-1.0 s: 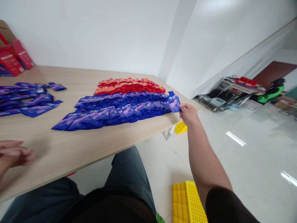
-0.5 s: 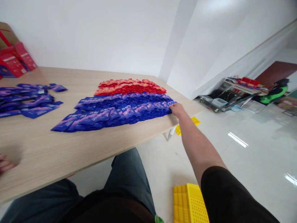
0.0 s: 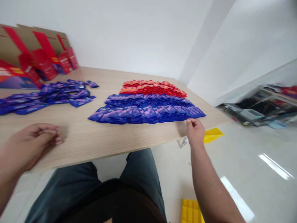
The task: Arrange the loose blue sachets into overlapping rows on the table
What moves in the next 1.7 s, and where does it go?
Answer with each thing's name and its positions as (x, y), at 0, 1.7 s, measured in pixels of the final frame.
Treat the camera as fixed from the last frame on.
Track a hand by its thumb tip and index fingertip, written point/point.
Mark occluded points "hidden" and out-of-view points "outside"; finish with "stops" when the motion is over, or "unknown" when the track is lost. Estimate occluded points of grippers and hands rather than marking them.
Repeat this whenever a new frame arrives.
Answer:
left hand: (61, 127)/(58, 129) (42, 135)/(36, 133)

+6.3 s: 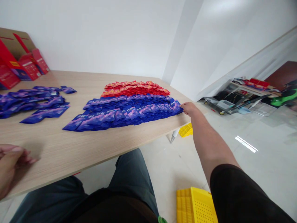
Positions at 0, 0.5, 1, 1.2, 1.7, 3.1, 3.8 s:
blue sachet: hidden hidden outside outside outside (45, 154) (50, 156)
blue sachet: hidden hidden outside outside outside (22, 148) (14, 150)
right hand: (180, 106)/(180, 108) (177, 106)/(176, 108) (152, 129)/(152, 128) (144, 133)/(145, 131) stops

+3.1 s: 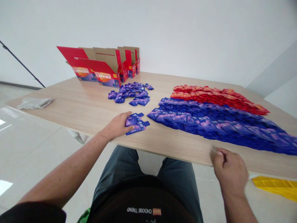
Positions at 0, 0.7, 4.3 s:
blue sachet: (136, 126) (136, 128) (157, 138)
blue sachet: (133, 118) (128, 118) (131, 113)
left hand: (135, 127)/(132, 113) (117, 123)/(118, 116) (157, 131)/(154, 136)
right hand: (219, 154)/(216, 150) (219, 154)/(216, 150) (197, 162)/(193, 156)

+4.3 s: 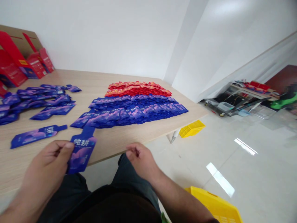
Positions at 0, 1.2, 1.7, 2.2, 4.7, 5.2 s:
blue sachet: (81, 151) (190, 106) (181, 108) (182, 109) hidden hidden
blue sachet: (36, 135) (36, 135) (36, 135) (36, 135) (183, 106) (179, 108)
right hand: (129, 151)/(127, 147) (194, 105)/(193, 108) (178, 105)/(180, 105) (178, 115)/(178, 115) (182, 105)/(183, 107) (178, 106)/(180, 107)

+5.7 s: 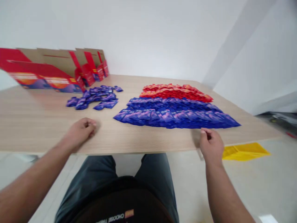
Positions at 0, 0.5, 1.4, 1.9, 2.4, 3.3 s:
blue sachet: (110, 104) (107, 105) (99, 121) (103, 132) (114, 146) (128, 148)
blue sachet: (100, 106) (98, 105) (89, 119) (92, 130) (103, 140) (105, 140)
left hand: (93, 124)/(92, 124) (100, 106)/(97, 105) (95, 125)/(93, 121) (95, 140)/(94, 133) (105, 155)/(107, 142) (103, 148)/(106, 133)
right hand: (202, 131)/(200, 129) (182, 134)/(183, 133) (173, 138)/(175, 136) (105, 170)/(108, 167) (103, 155)/(105, 160) (122, 155)/(125, 165)

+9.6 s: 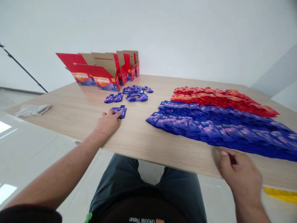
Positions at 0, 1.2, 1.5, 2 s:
blue sachet: (121, 112) (150, 115) (161, 117) (202, 124)
blue sachet: (114, 111) (121, 122) stops
left hand: (120, 122)/(122, 116) (125, 122)/(117, 116) (126, 121)/(118, 116) (127, 121)/(117, 116)

